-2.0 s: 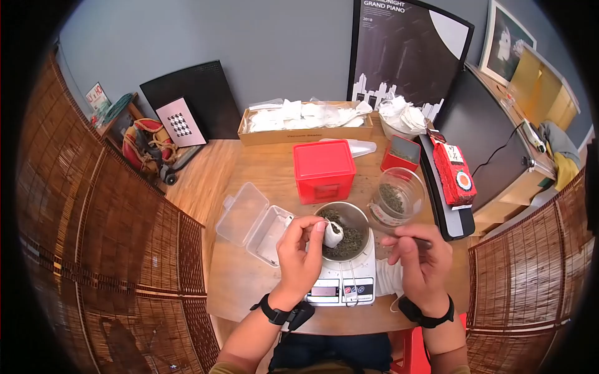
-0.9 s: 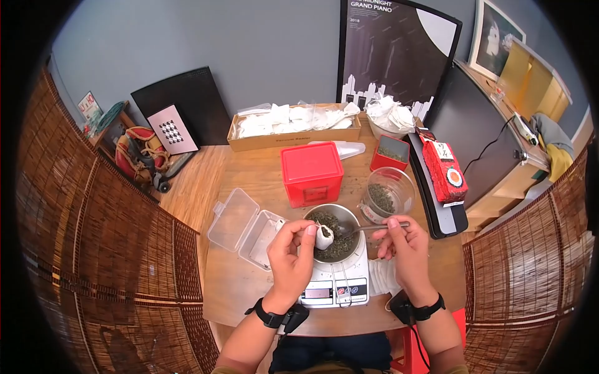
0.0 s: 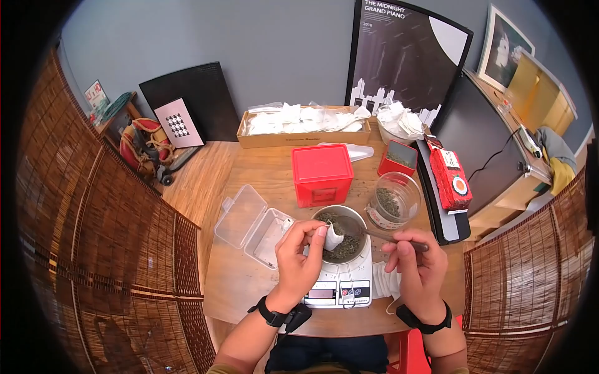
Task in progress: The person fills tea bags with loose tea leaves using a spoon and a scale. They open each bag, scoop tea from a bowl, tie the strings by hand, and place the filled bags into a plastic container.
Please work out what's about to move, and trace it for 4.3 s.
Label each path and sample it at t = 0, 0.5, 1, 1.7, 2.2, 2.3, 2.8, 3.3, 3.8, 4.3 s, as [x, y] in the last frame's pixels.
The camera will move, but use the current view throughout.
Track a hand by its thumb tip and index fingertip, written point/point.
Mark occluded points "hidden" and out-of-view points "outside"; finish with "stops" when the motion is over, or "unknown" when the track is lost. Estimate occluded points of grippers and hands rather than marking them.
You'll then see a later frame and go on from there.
metal spoon: [380, 235] [377, 247] [358, 247] [349, 245] stops
white drawstring tea bag: [333, 237] [333, 238] [331, 238] [331, 238] [333, 239] [335, 239] [336, 241] [330, 241] [320, 244] [315, 244]
left hand: [322, 231]/[323, 226] [321, 231]/[322, 226] [319, 229]/[320, 224] [320, 229]/[320, 223] [320, 231]/[320, 217] [323, 234]/[323, 214] [328, 234]/[328, 228] [323, 233]/[323, 228] [310, 232]/[310, 229] [319, 243]/[315, 234]
right hand: [400, 243]/[395, 235] [395, 256]/[394, 247] [364, 267]/[362, 253] [339, 252]/[341, 224] [334, 248]/[336, 226] [334, 247]/[335, 228] [339, 247]/[337, 229] [328, 249]/[331, 230] [323, 251]/[326, 232] [332, 237]/[328, 228]

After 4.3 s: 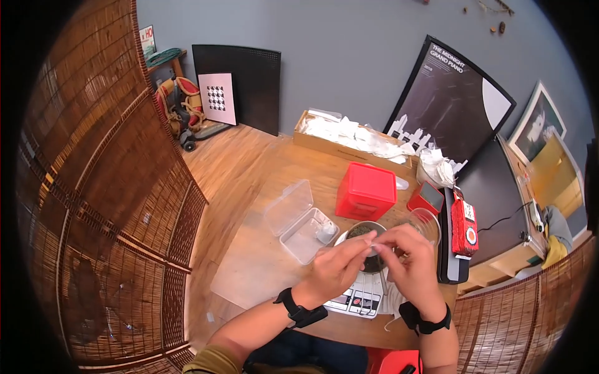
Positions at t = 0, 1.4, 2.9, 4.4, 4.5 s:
white drawstring tea bag: [372, 249] [315, 223] stops
left hand: [364, 250]/[368, 241] [381, 287]/[371, 274] [369, 254]/[371, 227] [369, 253]/[367, 232] [368, 251]/[362, 229]
right hand: [380, 247]/[379, 239] [380, 210]/[380, 210] [392, 255]/[388, 241] [384, 254]/[386, 238] [382, 258]/[383, 244]

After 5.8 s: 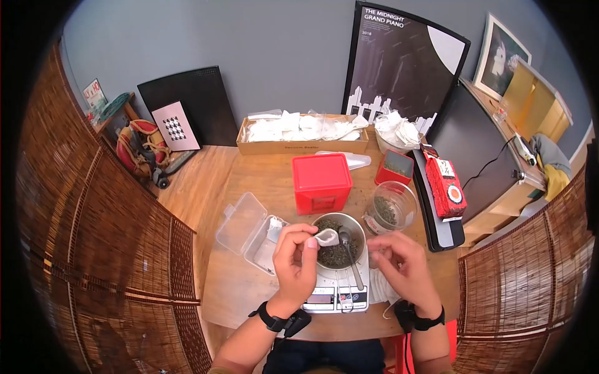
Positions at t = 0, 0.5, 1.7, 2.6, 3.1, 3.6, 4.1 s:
metal spoon: [352, 260] [362, 254] [377, 234] [380, 226] [382, 230] stops
white drawstring tea bag: [327, 237] [322, 235] [329, 249] [337, 246] [341, 249] [334, 242] [338, 248]
left hand: [313, 240]/[314, 241] [303, 236]/[308, 236] [315, 242]/[316, 247] [327, 240]/[326, 238] [331, 241]/[332, 234] [320, 238]/[320, 232] [325, 240]/[325, 235]
right hand: [374, 255]/[371, 240] [372, 266]/[367, 253] [379, 238]/[379, 235] [402, 219]/[391, 219] [404, 221]/[392, 223] unknown

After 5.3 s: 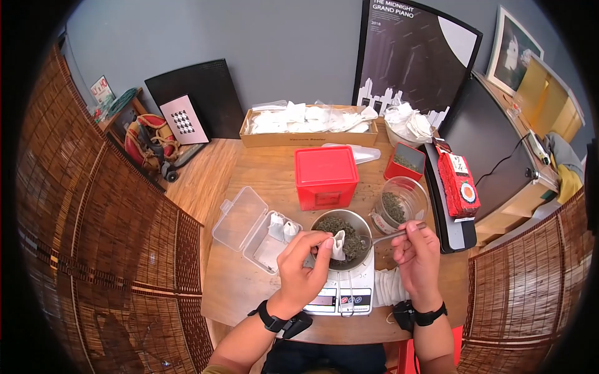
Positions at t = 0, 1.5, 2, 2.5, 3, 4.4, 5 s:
metal spoon: [388, 237] [383, 226] [402, 228] [375, 243] [381, 233] [384, 224] [380, 262]
left hand: [329, 240]/[329, 235] [326, 238]/[329, 230] [322, 237]/[328, 229] [310, 236]/[316, 231] [317, 237]/[322, 231] [322, 238]/[329, 231] [319, 235]/[329, 231]
right hand: [413, 223]/[403, 226] [402, 227]/[396, 221] [420, 228]/[412, 225] [377, 245]/[379, 241] [397, 222]/[388, 226] [408, 218]/[396, 217] [396, 265]/[392, 260]

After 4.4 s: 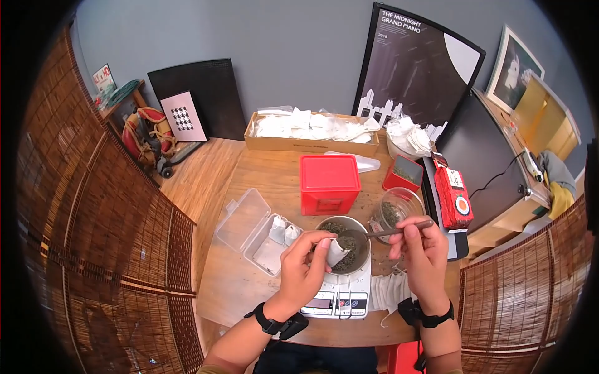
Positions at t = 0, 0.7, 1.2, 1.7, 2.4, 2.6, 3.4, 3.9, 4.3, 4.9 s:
metal spoon: [386, 232] [382, 266] [391, 255] [397, 256] [381, 241] [384, 237] [387, 234] [386, 241] [374, 237] [381, 242]
right hand: [409, 227]/[397, 225] [397, 270]/[393, 265] [405, 264]/[400, 257] [402, 259]/[396, 254] [393, 237]/[385, 236] [402, 232]/[392, 233] [413, 228]/[402, 226] [408, 250]/[401, 241] [386, 246]/[383, 238] [397, 237]/[388, 238]

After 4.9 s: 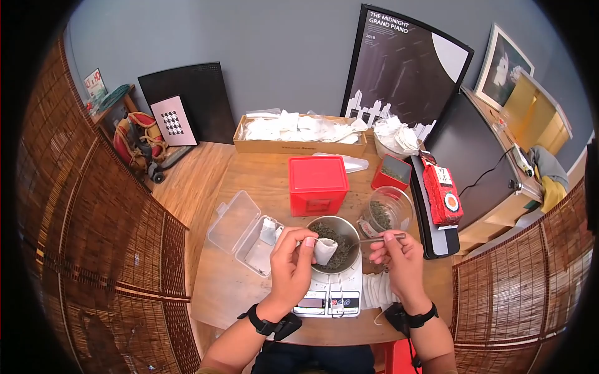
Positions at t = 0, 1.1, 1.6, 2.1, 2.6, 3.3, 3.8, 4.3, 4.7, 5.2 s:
metal spoon: [371, 240] [375, 230] [367, 239] [372, 238] [376, 225] [362, 232] [368, 241] [380, 228] [375, 228] [375, 240]
right hand: [386, 235]/[378, 236] [399, 226]/[389, 223] [377, 238]/[370, 234] [394, 231]/[385, 231] [400, 219]/[390, 218] [385, 232]/[378, 227] [386, 235]/[378, 236] [403, 223]/[394, 222] [398, 224]/[389, 222] [397, 243]/[389, 236]

